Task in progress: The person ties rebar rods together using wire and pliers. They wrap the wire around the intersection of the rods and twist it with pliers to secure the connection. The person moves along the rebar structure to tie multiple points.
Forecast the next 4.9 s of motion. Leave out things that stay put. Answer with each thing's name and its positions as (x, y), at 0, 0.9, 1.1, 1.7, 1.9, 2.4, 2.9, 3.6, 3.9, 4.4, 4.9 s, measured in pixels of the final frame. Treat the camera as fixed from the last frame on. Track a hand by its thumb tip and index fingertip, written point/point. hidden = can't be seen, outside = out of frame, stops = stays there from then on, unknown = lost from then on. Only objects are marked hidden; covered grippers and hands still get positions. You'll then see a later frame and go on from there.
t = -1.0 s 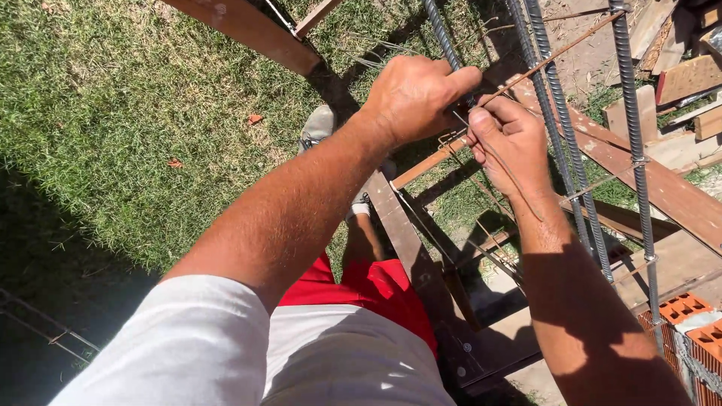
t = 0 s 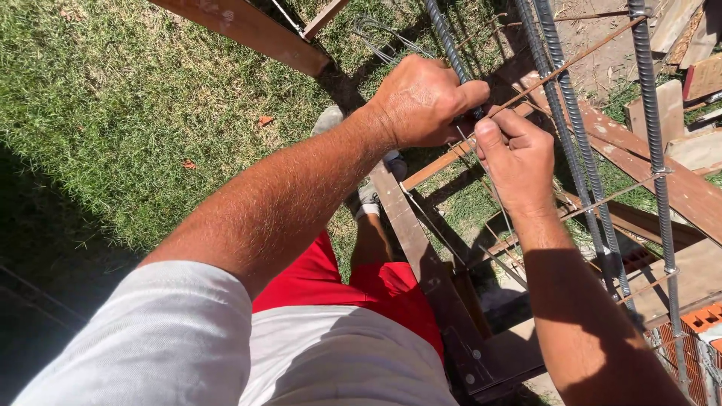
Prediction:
single thin tie wire: (486, 169) (500, 163) (500, 158) (566, 218) (591, 206) (537, 115) (501, 107) (501, 90) (520, 85) (524, 85) (533, 79)
bundle of thin tie wires: (386, 51) (380, 53) (328, 108) (412, 283) (401, 303) (324, 228) (357, 161) (385, 140) (383, 149) stops
left hand: (458, 120)/(466, 96) (465, 106)/(459, 91) (426, 148)/(427, 119) (433, 253)/(461, 245) (429, 272)/(459, 259) (318, 225)/(333, 211) (361, 145)/(383, 121) (481, 117)/(473, 101) (476, 119)/(474, 107) stops
right hand: (480, 121)/(484, 144) (475, 115)/(473, 124) (487, 137)/(510, 113) (565, 215)/(534, 208) (580, 202)/(558, 204) (525, 125)/(530, 103) (504, 106)/(484, 96) (504, 100)/(488, 115) (520, 84)/(531, 89) (488, 108)/(488, 110) (490, 106)/(494, 108)

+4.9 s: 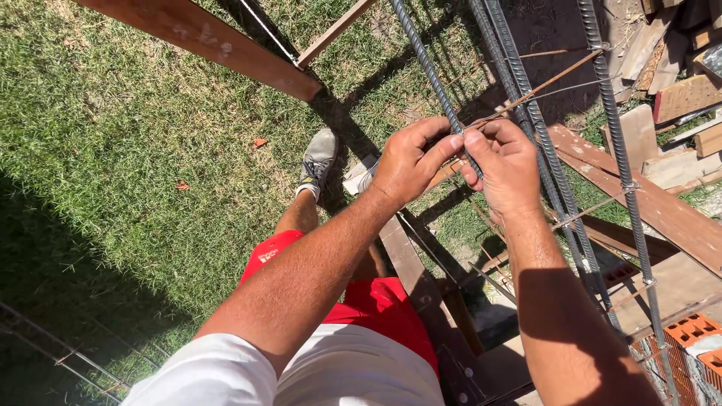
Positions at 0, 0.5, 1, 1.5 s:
bundle of thin tie wires: (371, 169) (370, 168) (354, 146) (356, 144)
left hand: (455, 141)/(455, 128) (455, 140)/(453, 128) (460, 138)/(473, 109) (462, 137)/(475, 116)

